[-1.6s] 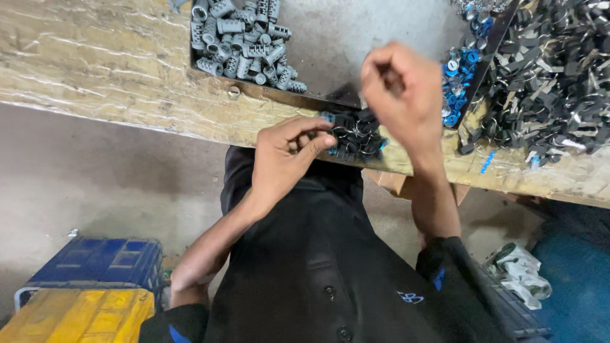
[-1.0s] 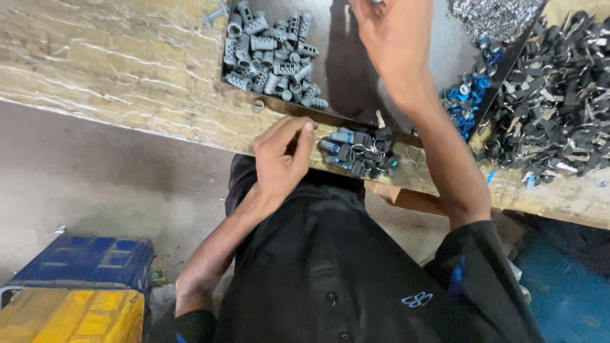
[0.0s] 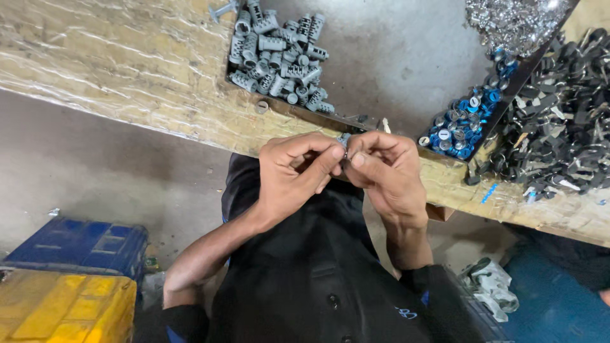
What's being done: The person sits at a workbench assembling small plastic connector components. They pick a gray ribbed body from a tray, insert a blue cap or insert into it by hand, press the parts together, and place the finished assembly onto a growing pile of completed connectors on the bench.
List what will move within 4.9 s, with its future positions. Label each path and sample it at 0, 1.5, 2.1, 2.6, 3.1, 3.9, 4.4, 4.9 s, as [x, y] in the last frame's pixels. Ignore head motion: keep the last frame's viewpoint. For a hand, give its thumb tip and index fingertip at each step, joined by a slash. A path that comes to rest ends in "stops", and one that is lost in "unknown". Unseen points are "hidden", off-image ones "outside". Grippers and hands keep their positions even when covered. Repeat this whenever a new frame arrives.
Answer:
tiny metal shutter piece: [345, 154] [319, 136] [287, 120] [286, 120] [334, 170] [337, 168] [337, 170] [342, 171]
left hand: [337, 150]/[341, 154] [310, 143]/[309, 137] [288, 120]/[283, 120] [285, 120]/[286, 125] [324, 167]/[327, 167] [331, 172]/[331, 170] [330, 165]/[335, 162] [334, 168]/[338, 162]
right hand: [356, 158]/[350, 155] [329, 133]/[327, 124] outside [334, 44]/[337, 41] [339, 171]/[348, 166] [341, 169]/[350, 162] [336, 170]/[349, 168] [345, 171]/[355, 171]

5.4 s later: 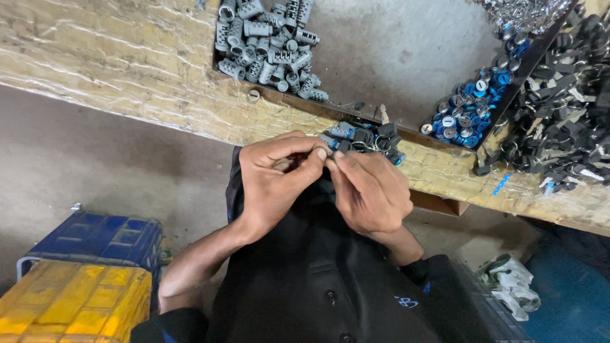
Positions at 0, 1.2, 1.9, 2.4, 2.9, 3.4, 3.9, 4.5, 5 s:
gray ribbed lock cylinder: hidden hidden [349, 150] [354, 168] [358, 178] [329, 167] [304, 128] [335, 153] [358, 219]
blue slotted cap: hidden hidden hidden hidden hidden hidden [437, 87] [432, 100] [370, 209]
left hand: [323, 153]/[327, 147] [272, 145]/[277, 153] [330, 147]/[334, 157] [344, 166]/[334, 172] [364, 192]/[361, 171] [326, 160]/[329, 154] [300, 123]/[297, 118] [328, 150]/[331, 144] [363, 210]/[365, 207]
right hand: [331, 156]/[343, 152] outside [348, 149]/[350, 132] [360, 169]/[360, 154] [357, 180]/[363, 164] [434, 128]/[444, 119] [447, 85]/[450, 79] [427, 108]/[433, 103] [371, 207]/[376, 201]

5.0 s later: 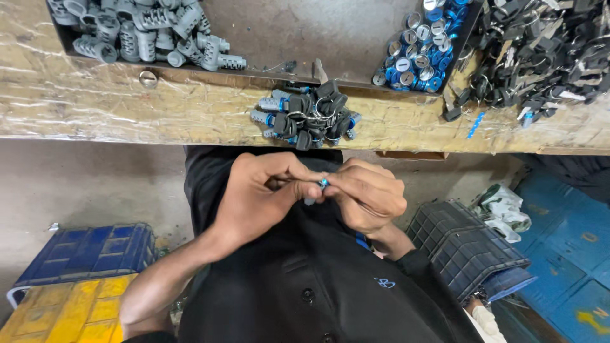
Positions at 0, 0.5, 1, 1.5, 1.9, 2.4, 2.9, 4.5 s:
gray ribbed lock cylinder: [312, 196] [296, 162] [277, 121] [283, 114] [270, 106] [253, 97] hidden hidden
blue slotted cap: [324, 182] [326, 180] [283, 117] [288, 110] [294, 112] hidden hidden hidden
black-headed keys on ring: [325, 83] [325, 83] [325, 83] [318, 126] [311, 117] hidden hidden hidden
left hand: [317, 185]/[318, 182] [328, 185]/[331, 178] [286, 118]/[284, 104] [290, 111]/[294, 100] [279, 122]/[291, 99] [271, 116]/[281, 93] [222, 96]/[222, 87] [214, 80]/[215, 83]
right hand: [326, 180]/[328, 173] [313, 188]/[329, 181] [329, 101]/[344, 88] [327, 119]/[333, 114] [311, 110]/[314, 102] outside outside outside

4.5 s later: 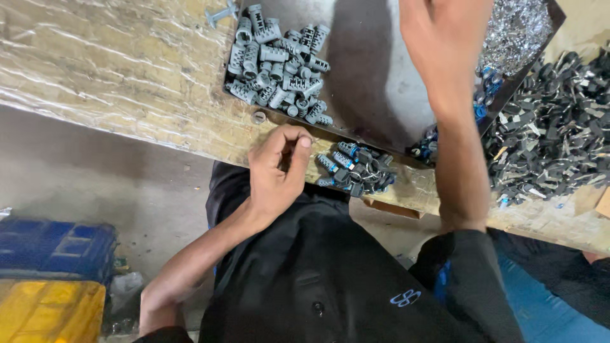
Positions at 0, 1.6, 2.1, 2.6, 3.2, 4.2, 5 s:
left hand: [307, 138]/[306, 140] [307, 135]/[307, 136] [308, 131]/[305, 128] [304, 130]/[304, 130] [340, 166]/[346, 167] [322, 166]/[326, 170] [347, 172]/[346, 183]
right hand: outside/[409, 10] [357, 12]/[369, 21] outside/[353, 7] outside [353, 173]/[362, 174] [348, 69]/[353, 55] [357, 180]/[368, 164]

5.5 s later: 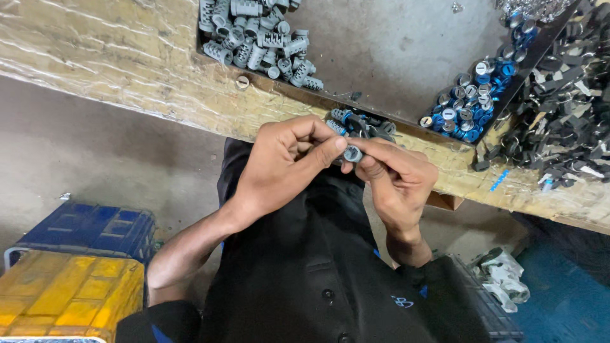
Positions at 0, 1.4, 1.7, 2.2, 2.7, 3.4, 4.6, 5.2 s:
gray ribbed lock cylinder: [353, 153] [309, 142] [281, 114] [292, 106] [323, 142] [348, 170] [354, 222] [334, 174]
blue slotted cap: hidden hidden hidden [434, 46] [444, 73] [420, 60] hidden [333, 174]
left hand: [340, 143]/[342, 151] [306, 139]/[306, 128] [278, 112]/[276, 103] [292, 103]/[287, 96] [323, 137]/[320, 126] [347, 164]/[347, 158] [362, 214]/[366, 200] [344, 175]/[341, 163]
right hand: [360, 153]/[353, 138] [401, 130]/[395, 119] [483, 64]/[493, 58] [454, 62]/[459, 51] [447, 78]/[450, 77] [428, 70]/[433, 69] [359, 227]/[368, 209] [381, 169]/[397, 155]

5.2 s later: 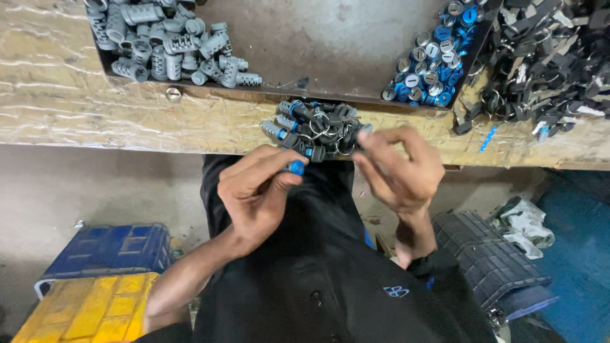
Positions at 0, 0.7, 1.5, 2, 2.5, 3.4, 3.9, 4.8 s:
gray ribbed lock cylinder: [292, 170] [253, 128] [266, 132] hidden hidden hidden hidden hidden
blue slotted cap: [297, 168] [266, 126] [283, 125] [277, 134] [285, 129] hidden hidden hidden
black-headed keys on ring: hidden [345, 130] [299, 132] [281, 135] hidden hidden hidden hidden
left hand: [302, 169]/[297, 157] [267, 129]/[262, 114] [278, 136]/[275, 118] [268, 142]/[271, 126] [281, 132]/[281, 111] [274, 131]/[281, 130] [216, 92]/[207, 83] [244, 106]/[245, 110]
right hand: [343, 154]/[352, 139] [345, 135]/[347, 121] [308, 129]/[310, 117] [307, 143]/[284, 130] [344, 57]/[342, 46] [279, 131]/[272, 118] outside [323, 75]/[316, 76]

